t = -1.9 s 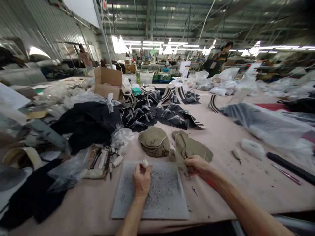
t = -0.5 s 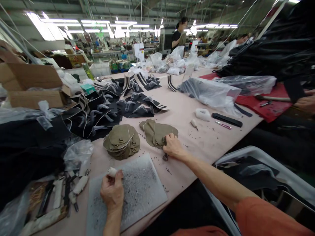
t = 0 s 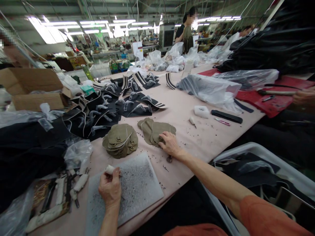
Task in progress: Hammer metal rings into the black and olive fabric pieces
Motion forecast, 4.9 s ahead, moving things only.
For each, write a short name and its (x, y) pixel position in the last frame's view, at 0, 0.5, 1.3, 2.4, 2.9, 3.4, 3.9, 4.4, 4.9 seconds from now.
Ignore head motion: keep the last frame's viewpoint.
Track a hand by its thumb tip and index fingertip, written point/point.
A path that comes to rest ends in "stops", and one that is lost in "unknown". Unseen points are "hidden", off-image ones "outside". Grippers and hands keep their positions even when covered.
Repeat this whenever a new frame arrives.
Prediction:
red-handled claw hammer: (170, 159) (170, 159) (170, 159) (170, 159) (189, 165) (180, 189) (173, 151) (160, 162) (166, 150)
white-wrapped punch tool: (110, 170) (111, 172) (129, 162) (134, 163) (140, 163) stops
olive fabric piece: (159, 132) (149, 133) (141, 158) stops
left hand: (117, 168)/(114, 172) (117, 170)/(114, 174) (134, 163)/(132, 161) (139, 163)/(138, 164) (143, 167)/(142, 165) stops
right hand: (161, 143)/(160, 138) (151, 143)/(150, 146) (148, 176)/(143, 176) (151, 181)/(143, 175) (191, 167)/(193, 168) (175, 192)/(178, 197) (171, 164)/(177, 170) (166, 163)/(172, 167) (170, 162)/(176, 164)

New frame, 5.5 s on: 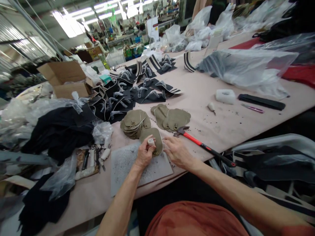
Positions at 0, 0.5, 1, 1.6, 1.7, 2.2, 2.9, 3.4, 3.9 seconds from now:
white-wrapped punch tool: (151, 142) (128, 119) (124, 152) (123, 154) (122, 154) (123, 152) stops
olive fabric piece: (152, 139) (150, 140) (161, 138) (143, 113) (140, 112) (139, 123) (152, 144) stops
left hand: (154, 145)/(153, 138) (140, 124)/(134, 124) (128, 151)/(126, 152) (127, 153)/(127, 154) (127, 153)/(127, 154) (128, 152)/(127, 153) stops
right hand: (166, 149)/(163, 142) (156, 154)/(154, 150) (161, 139)/(158, 138) (144, 115)/(144, 112) (142, 114)/(140, 110) (140, 124)/(139, 119) (146, 134)/(151, 136) (147, 136)/(151, 137) (147, 137)/(150, 139)

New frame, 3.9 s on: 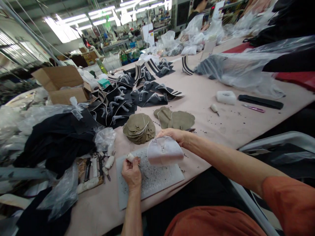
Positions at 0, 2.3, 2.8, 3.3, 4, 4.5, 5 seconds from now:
white-wrapped punch tool: (130, 158) hidden hidden hidden (131, 158) (155, 144) (155, 146)
olive fabric piece: (165, 151) hidden hidden (139, 123) stops
olive fabric piece: (183, 120) (182, 114) (180, 109) (160, 137) (161, 147) (162, 142) (162, 145)
right hand: (159, 142)/(161, 144) (179, 128)/(181, 125) (175, 117)/(172, 113) (164, 151)/(160, 148) (169, 162)/(165, 157) (167, 156)/(166, 157) (174, 163)/(166, 159)

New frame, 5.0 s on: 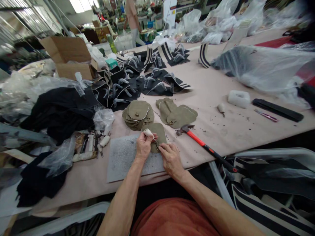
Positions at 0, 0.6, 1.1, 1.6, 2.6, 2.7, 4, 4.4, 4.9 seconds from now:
red-handled claw hammer: (202, 144) (202, 144) (200, 147) (180, 135) (193, 134) (196, 140) (201, 144) stops
white-wrapped punch tool: (148, 134) (152, 135) (157, 137) (157, 137) (156, 138) (156, 138) (122, 141) (123, 139) (124, 139)
olive fabric piece: (157, 135) (155, 135) (155, 135) (155, 135) (155, 135) (155, 135) (146, 87) (136, 110) (136, 109)
left hand: (154, 134)/(151, 134) (156, 137)/(155, 137) (159, 140)/(159, 139) (159, 141)/(159, 140) (158, 142)/(159, 140) (158, 142)/(159, 140) (129, 140)/(128, 143) (130, 139)/(128, 141) (130, 139)/(128, 140)
right hand: (164, 152)/(157, 148) (172, 152)/(167, 146) (197, 150)/(200, 151) (183, 139)/(190, 142) (193, 138)/(197, 144) (195, 139)/(199, 145) (149, 91)/(150, 98) (132, 122)/(136, 113) (170, 123)/(173, 121)

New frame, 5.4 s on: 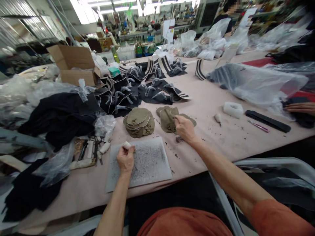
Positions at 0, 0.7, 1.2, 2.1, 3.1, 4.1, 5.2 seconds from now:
red-handled claw hammer: (179, 140) (179, 140) (179, 140) (179, 140) (198, 153) (180, 140) (173, 136)
white-wrapped punch tool: (127, 146) (127, 146) (151, 138) (152, 138) (158, 140) stops
olive fabric piece: (180, 121) (155, 140) (155, 138) (157, 139) (156, 141) (156, 141) (155, 136)
left hand: (133, 146)/(131, 147) (133, 147)/(131, 149) (157, 139)/(155, 138) (158, 140)/(156, 140) (161, 144)/(159, 143) stops
right hand: (175, 120)/(172, 120) (162, 152)/(156, 152) (163, 155)/(159, 154) (166, 146)/(168, 148) (197, 156)/(200, 158) (183, 141)/(188, 146) (163, 146)/(164, 140)

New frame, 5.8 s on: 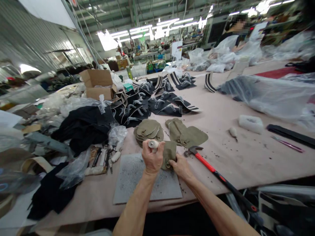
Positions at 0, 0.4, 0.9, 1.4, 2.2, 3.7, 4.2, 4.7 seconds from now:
red-handled claw hammer: (213, 170) (213, 170) (213, 170) (213, 170) (213, 170) (213, 170) (213, 180) (188, 149)
white-wrapped punch tool: (154, 145) (139, 157) (137, 155) (138, 155) (138, 155) hidden (165, 156) (164, 156)
olive fabric piece: (168, 154) (158, 124) (145, 128) stops
olive fabric piece: (194, 136) (194, 136) (194, 136) (193, 135) (163, 155) stops
left hand: (161, 146)/(154, 147) (143, 156)/(141, 159) (143, 155)/(141, 157) stops
right hand: (171, 162)/(171, 161) (158, 120)/(161, 119) (153, 132)/(155, 135) (185, 143)/(186, 143) (168, 167)/(165, 168) (188, 168)/(187, 160) (203, 172)/(205, 175) (191, 157)/(196, 161)

